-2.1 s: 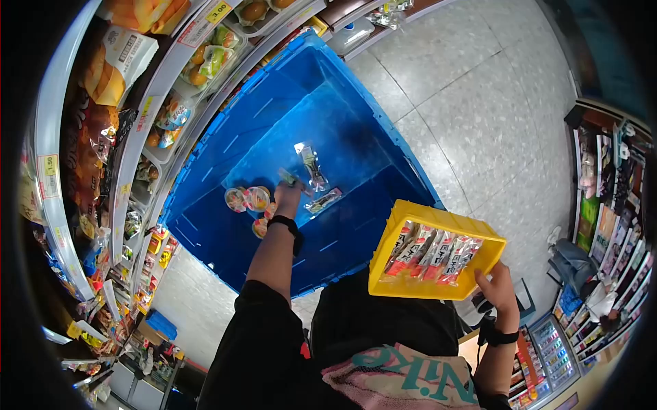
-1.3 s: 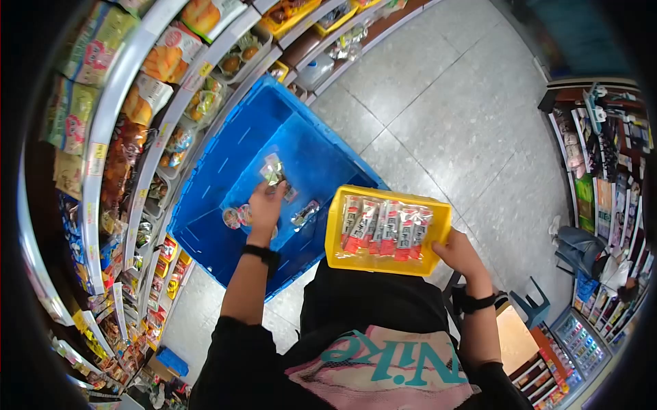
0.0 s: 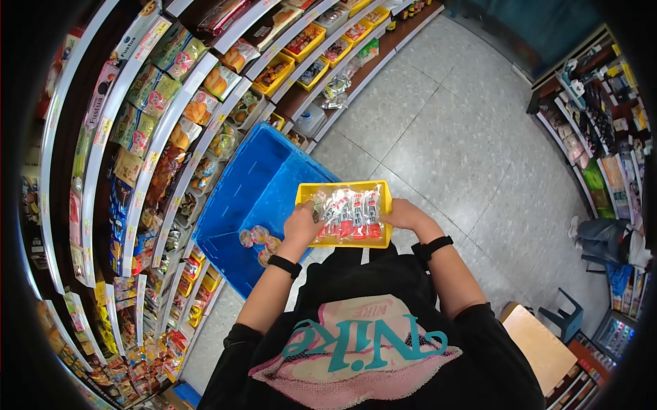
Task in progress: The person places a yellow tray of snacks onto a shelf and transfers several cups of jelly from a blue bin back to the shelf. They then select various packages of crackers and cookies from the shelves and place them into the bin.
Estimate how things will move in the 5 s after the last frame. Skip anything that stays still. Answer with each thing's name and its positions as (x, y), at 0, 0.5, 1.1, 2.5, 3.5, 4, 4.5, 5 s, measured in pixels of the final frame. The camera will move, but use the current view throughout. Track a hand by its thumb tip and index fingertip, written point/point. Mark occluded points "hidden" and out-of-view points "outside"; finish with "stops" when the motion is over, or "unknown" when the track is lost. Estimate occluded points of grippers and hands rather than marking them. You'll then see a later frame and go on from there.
yellow tray of snack packets: (345, 214) (344, 214) (342, 214) (344, 214) (351, 215) (366, 224) (370, 233) (357, 224)
green and silver snack packet: (317, 211) (299, 207) (302, 204) (319, 210) hidden hidden hidden hidden
silver and red snack packet: (307, 234) (307, 234) (307, 234) (307, 234) (307, 234) (307, 234) (314, 229) (277, 179)
left hand: (322, 220)/(311, 209) (313, 221)/(300, 214) (311, 217)/(298, 210) (327, 212)/(322, 223) (274, 208)/(272, 203) (297, 241)/(296, 238) (311, 230)/(312, 227) (269, 185)/(269, 181)
right hand: (380, 218)/(388, 214) (380, 219)/(390, 215) (379, 219)/(389, 214) (380, 218)/(388, 214) (387, 220)/(390, 214) (396, 226)/(403, 221) (395, 233)/(401, 229) (391, 232)/(398, 228)

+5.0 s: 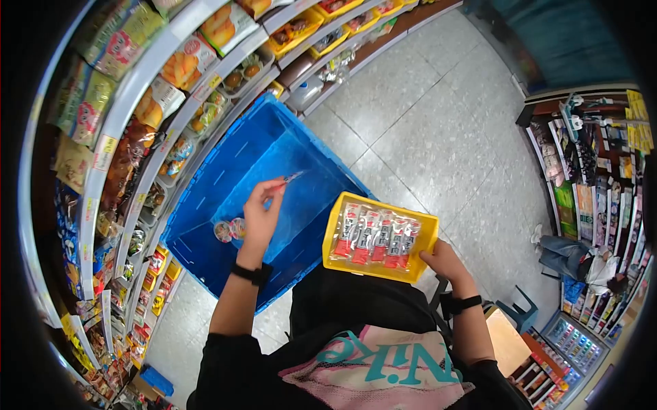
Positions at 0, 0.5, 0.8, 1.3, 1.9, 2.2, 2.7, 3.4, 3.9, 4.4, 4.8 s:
yellow tray of snack packets: (380, 239) (379, 237) (381, 237) (414, 228) (460, 230) (460, 232) (438, 183) (412, 110) (355, 86) (316, 75) (303, 68)
silver and red snack packet: (291, 179) (383, 256) (387, 247) hidden hidden hidden hidden hidden hidden hidden hidden
left hand: (284, 190)/(283, 184) (370, 294)/(381, 271) (383, 260)/(380, 240) (410, 245)/(395, 238) (453, 259)/(475, 227) (455, 260)/(482, 229) (469, 238)/(475, 201) (356, 211)/(350, 196) (357, 236)/(345, 225) stops
right hand: (421, 253)/(423, 247) (413, 245)/(417, 238) (413, 244)/(415, 237) (439, 240)/(437, 230) (476, 248)/(472, 239) (480, 246)/(476, 237) (470, 207)/(466, 199) (443, 140)/(441, 140) (380, 104)/(384, 113) (327, 88)/(330, 98) (302, 78)/(302, 78)

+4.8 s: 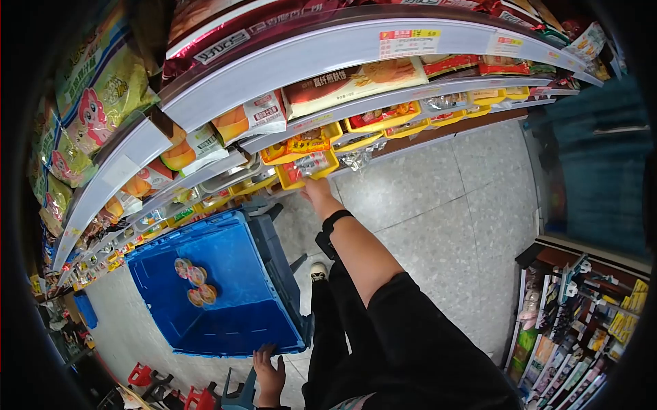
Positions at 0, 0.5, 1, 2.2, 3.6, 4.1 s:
left hand: (280, 359)/(273, 347) (278, 358)/(273, 347) (277, 358)/(272, 348) (229, 356)/(227, 346) (215, 376)/(212, 368) (179, 365)/(175, 361)
right hand: (301, 177)/(304, 173) (301, 173)/(307, 163) (306, 199)/(310, 177) (361, 359)/(364, 352) (350, 385)/(349, 380) (284, 382)/(286, 375)

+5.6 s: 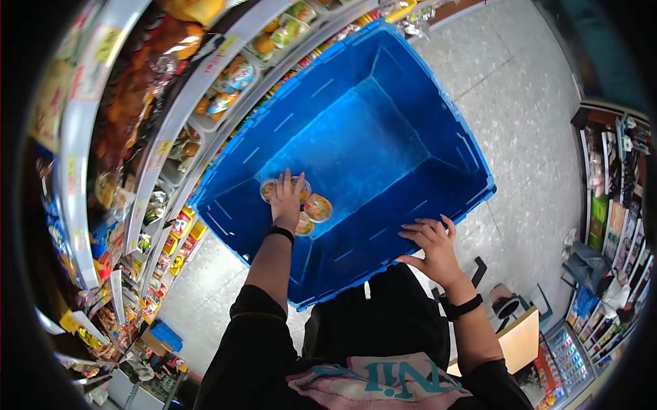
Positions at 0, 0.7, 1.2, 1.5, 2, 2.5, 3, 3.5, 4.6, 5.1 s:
fruit jelly cup with pink lid: (270, 191) (270, 191) (270, 191) (270, 191) (270, 191) (272, 187) (307, 236) (221, 350) (192, 384) (108, 322)
fruit jelly cup with pink lid: (297, 190) (273, 189) (269, 190) (297, 195) (389, 243) (380, 241) (371, 257) (277, 360) (280, 399) (203, 373)
left hand: (288, 200)/(300, 173) (284, 201)/(258, 178) (283, 193)/(256, 185) (305, 200)/(283, 185) (378, 236)/(362, 203) (287, 195)/(259, 177) (300, 251)/(304, 217) (222, 358)/(218, 332) (190, 389)/(188, 370) (115, 321)/(102, 322)
right hand: (399, 259)/(406, 236) (401, 257)/(407, 236) (400, 258)/(406, 236) (400, 258)/(406, 235) (389, 259)/(397, 226) (381, 253)/(387, 222) (370, 271)/(380, 242) (279, 363)/(277, 358) (282, 402)/(280, 397) (206, 376)/(200, 368)

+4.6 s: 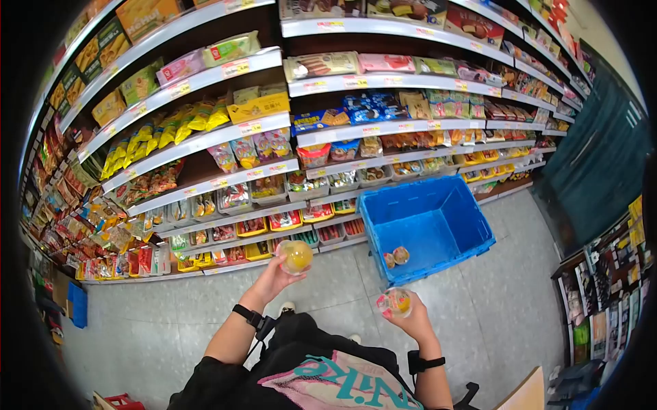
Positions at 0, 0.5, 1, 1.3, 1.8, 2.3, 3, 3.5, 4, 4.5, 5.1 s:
fruit jelly cup with pink lid: (295, 256) (189, 174) hidden hidden hidden hidden hidden hidden hidden hidden hidden
fruit jelly cup with pink lid: (395, 303) (302, 257) (254, 247) (244, 245) (207, 220) (184, 183) (187, 178) (190, 175) (187, 170) (184, 170) (188, 175)
left hand: (285, 257)/(298, 249) (196, 184)/(183, 167) (196, 182)/(193, 167) (196, 174)/(193, 170) (209, 237)/(220, 210) (194, 196)/(189, 173) (196, 173)/(192, 169) (192, 167)/(192, 164) (195, 175)/(191, 165) (191, 178)/(191, 165) (190, 172)/(192, 168)
right hand: (387, 318)/(399, 297) (300, 273)/(317, 255) (255, 264)/(273, 248) (246, 261)/(264, 245) (217, 243)/(227, 224) (224, 237)/(231, 220) (247, 247)/(253, 241) (248, 247)/(253, 242) unknown

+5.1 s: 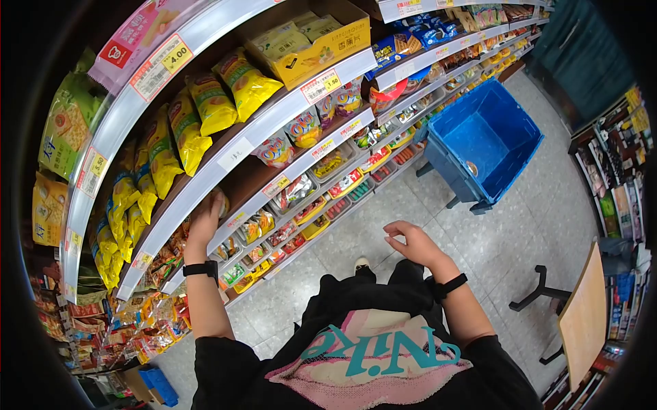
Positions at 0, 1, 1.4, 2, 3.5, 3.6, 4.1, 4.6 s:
fruit jelly cup with pink lid: (219, 203) (221, 201) (260, 165) hidden hidden hidden hidden hidden
orange jelly cup: (471, 168) (471, 168) (471, 168) (471, 166) (456, 150) (450, 155) (436, 178) (440, 172)
orange jelly cup: hidden hidden (462, 178) (462, 178) (462, 178) (462, 178) (459, 183) (462, 154)
left hand: (219, 197)/(212, 188) (218, 197)/(210, 192) (304, 184)/(287, 171) (388, 216)/(385, 210) (463, 164)/(449, 145) (458, 169)/(442, 150) (446, 191)/(428, 175) (449, 185)/(431, 168)
right hand: (389, 241)/(388, 231) (462, 183)/(462, 177) (481, 155)/(478, 154) (465, 169)/(478, 167) (460, 135)/(457, 146) (459, 147)/(460, 151) (462, 176)/(463, 177) (469, 154)/(469, 161)

